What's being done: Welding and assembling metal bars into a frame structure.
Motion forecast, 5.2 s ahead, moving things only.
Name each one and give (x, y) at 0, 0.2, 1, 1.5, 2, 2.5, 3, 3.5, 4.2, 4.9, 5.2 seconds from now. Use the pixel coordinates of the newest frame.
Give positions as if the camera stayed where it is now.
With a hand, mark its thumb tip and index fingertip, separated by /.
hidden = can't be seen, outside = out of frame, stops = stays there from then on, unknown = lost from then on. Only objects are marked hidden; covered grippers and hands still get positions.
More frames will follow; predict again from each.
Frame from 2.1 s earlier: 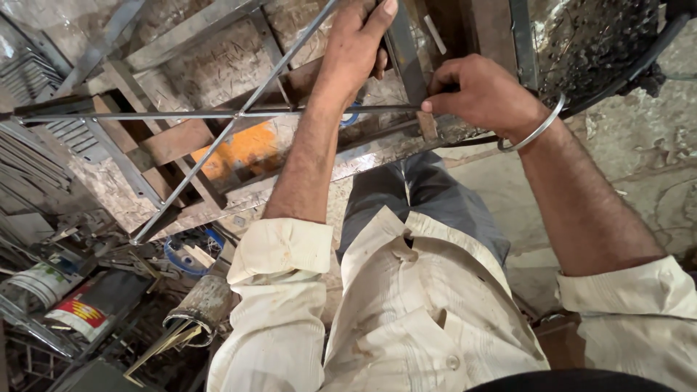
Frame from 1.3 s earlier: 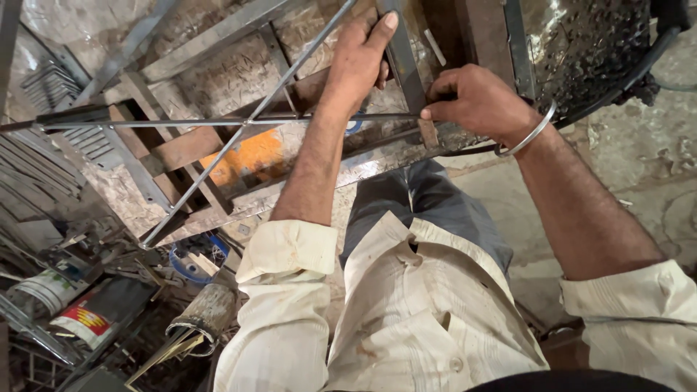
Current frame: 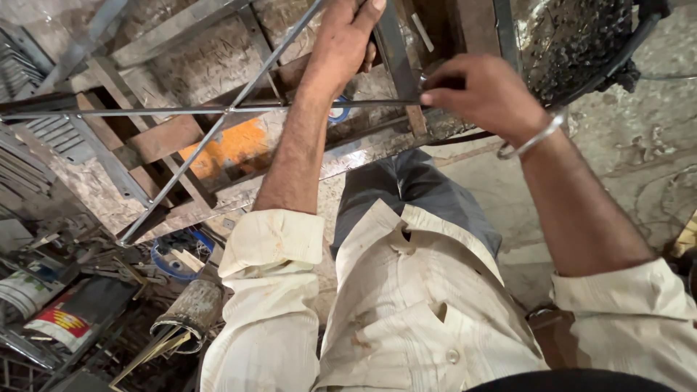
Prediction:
flat steel crossbar: (393, 38) (392, 39) (394, 37) (388, 44) (388, 53) (383, 56) (386, 55) (386, 55) (386, 56) (384, 52) (385, 49)
left hand: outside/(379, 13) outside/(380, 15) outside/(380, 16) (369, 8)/(374, 22) (367, 15)/(370, 33) (365, 16)/(368, 41) (367, 15)/(371, 40) (368, 18)/(374, 36) (372, 19)/(372, 34) (371, 14)/(372, 32) (373, 14)/(375, 27)

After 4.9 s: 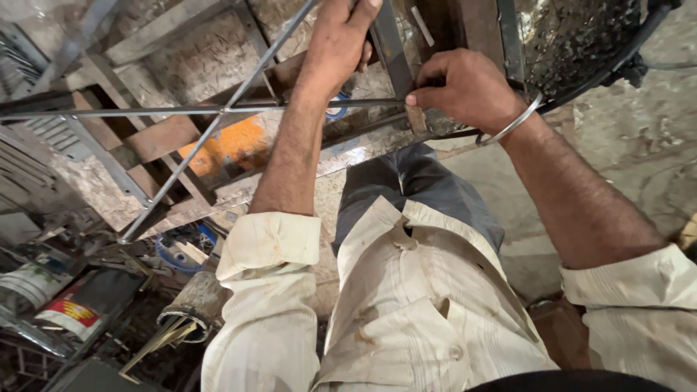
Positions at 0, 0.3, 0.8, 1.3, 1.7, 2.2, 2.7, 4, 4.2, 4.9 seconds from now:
flat steel crossbar: (388, 37) (389, 33) (393, 31) (389, 27) (388, 27) (405, 57) (406, 62) (397, 27) (401, 29) (401, 35)
left hand: outside/(375, 16) outside/(379, 11) outside/(385, 12) outside/(380, 20) (378, 44)/(367, 11) (385, 73)/(416, 38) (382, 82)/(404, 45) (375, 33)/(372, 35) (383, 15)/(378, 10) (390, 10)/(393, 13)
right hand: (410, 103)/(421, 88) (412, 105)/(423, 86) (410, 86)/(417, 84) (414, 91)/(423, 86) (418, 92)/(422, 82) (421, 90)/(427, 82) (423, 94)/(426, 81) (427, 92)/(431, 82) (428, 95)/(433, 85) (425, 101)/(429, 92)

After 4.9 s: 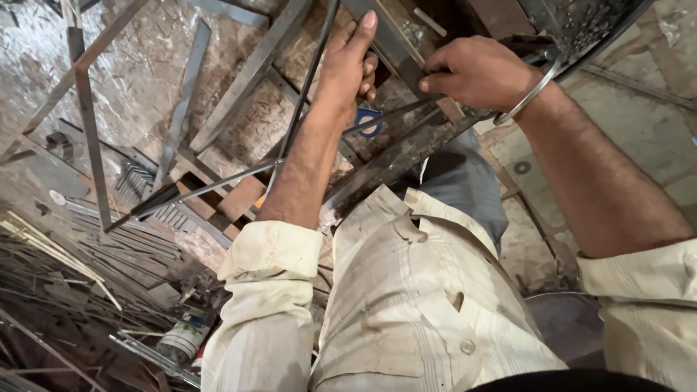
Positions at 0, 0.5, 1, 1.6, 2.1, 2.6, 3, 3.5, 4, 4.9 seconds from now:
left hand: (368, 17)/(378, 21) (369, 20)/(378, 35) (367, 16)/(375, 17) (366, 16)/(371, 9) (366, 16)/(373, 12) (366, 16)/(374, 14) (365, 16)/(373, 11) (362, 13)/(371, 21) (359, 14)/(369, 15) (358, 13)/(368, 15)
right hand: (425, 87)/(429, 79) (426, 90)/(431, 79) (425, 97)/(433, 76) (422, 94)/(432, 72) (425, 95)/(434, 73) (429, 97)/(435, 77) (426, 94)/(434, 73) (425, 133)/(432, 83) (423, 128)/(415, 82) (426, 125)/(423, 80)

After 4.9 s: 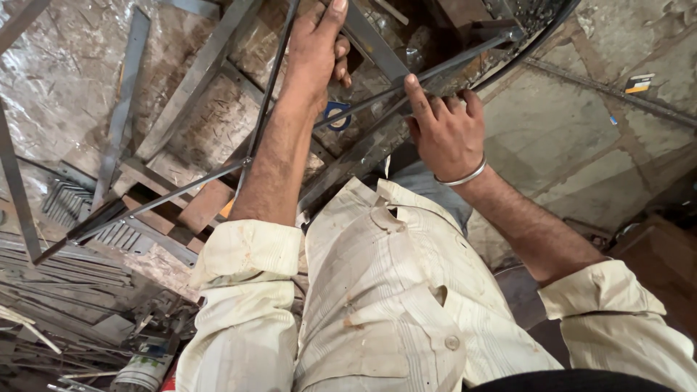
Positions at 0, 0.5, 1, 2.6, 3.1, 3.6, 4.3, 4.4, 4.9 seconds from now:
MIG welding torch: hidden hidden hidden hidden hidden outside (520, 149) (498, 145) (467, 146)
flat steel crossbar: (367, 35) (368, 37) (368, 38) (347, 17) (374, 13) (361, 25) (353, 34) stops
left hand: (340, 3)/(347, 4) (343, 3)/(350, 14) (342, 5)/(351, 14) (335, 3)/(339, 29) (370, 5)/(376, 26) (348, 9)/(359, 22) (325, 0)/(338, 8) (325, 2)/(336, 5) (327, 4)/outside

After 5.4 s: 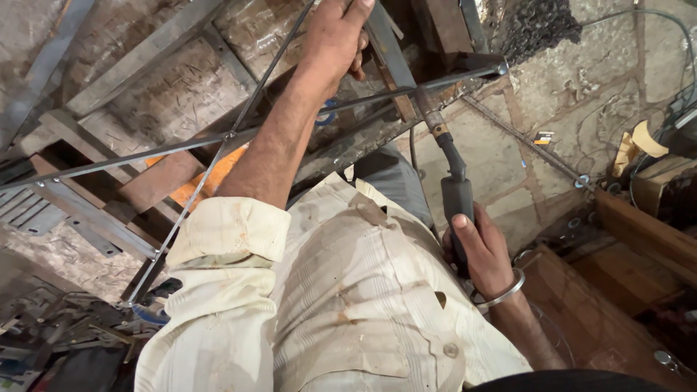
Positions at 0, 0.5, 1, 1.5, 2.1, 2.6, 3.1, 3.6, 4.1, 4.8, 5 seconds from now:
MIG welding torch: (455, 169) (455, 169) (464, 170) (468, 170) (460, 162) (467, 154) (451, 138) (419, 142) (404, 144) stops
flat steel crossbar: (381, 36) (384, 37) (388, 38) (387, 36) (358, 12) (297, 61) stops
left hand: outside/(369, 10) outside/(369, 8) (371, 4)/(374, 9) (371, 3)/outside outside/(353, 8) (295, 62)/(289, 50) (329, 157)/(311, 116) (335, 170)/(322, 158) (314, 183)/(304, 173) stops
right hand: (460, 215)/(450, 215) (460, 213)/(449, 215) (466, 213)/(455, 212) (469, 212)/(459, 210) (463, 205)/(453, 205) (472, 200)/(467, 190) (464, 188)/(464, 171) (443, 185)/(449, 184) (431, 182)/(446, 186) (423, 183)/(433, 183) (429, 179)/(445, 181)

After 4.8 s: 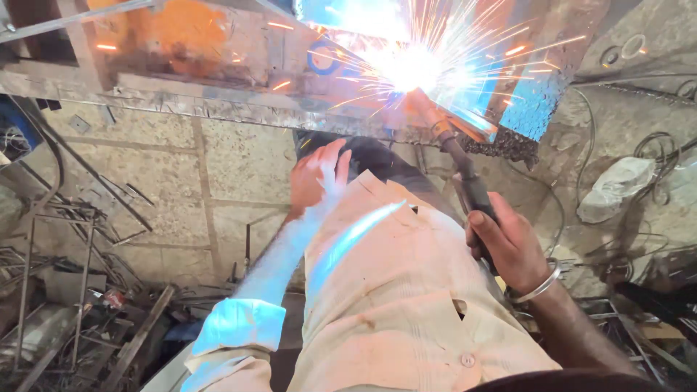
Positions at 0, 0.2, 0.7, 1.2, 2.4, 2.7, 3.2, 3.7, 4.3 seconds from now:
MIG welding torch: (464, 168) (464, 166) (477, 166) (473, 165) (551, 163) (551, 158) (550, 153) (526, 137) (529, 134)
flat steel crossbar: (439, 39) (439, 39) (439, 39) (439, 39) (439, 39) (469, 38) (478, 54) (510, 43) (510, 43)
left hand: (347, 152)/(341, 142) (346, 154)/(340, 141) (344, 154)/(338, 142) (341, 153)/(335, 144) outside outside outside outside (502, 23)/(496, 7)
right hand: (474, 213)/(469, 214) (478, 212)/(476, 217) (489, 210)/(485, 218) (482, 209)/(481, 215) (542, 208)/(524, 206) (544, 204)/(524, 200) (541, 199)/(524, 194) (529, 185)/(513, 184) (530, 180)/(516, 176)

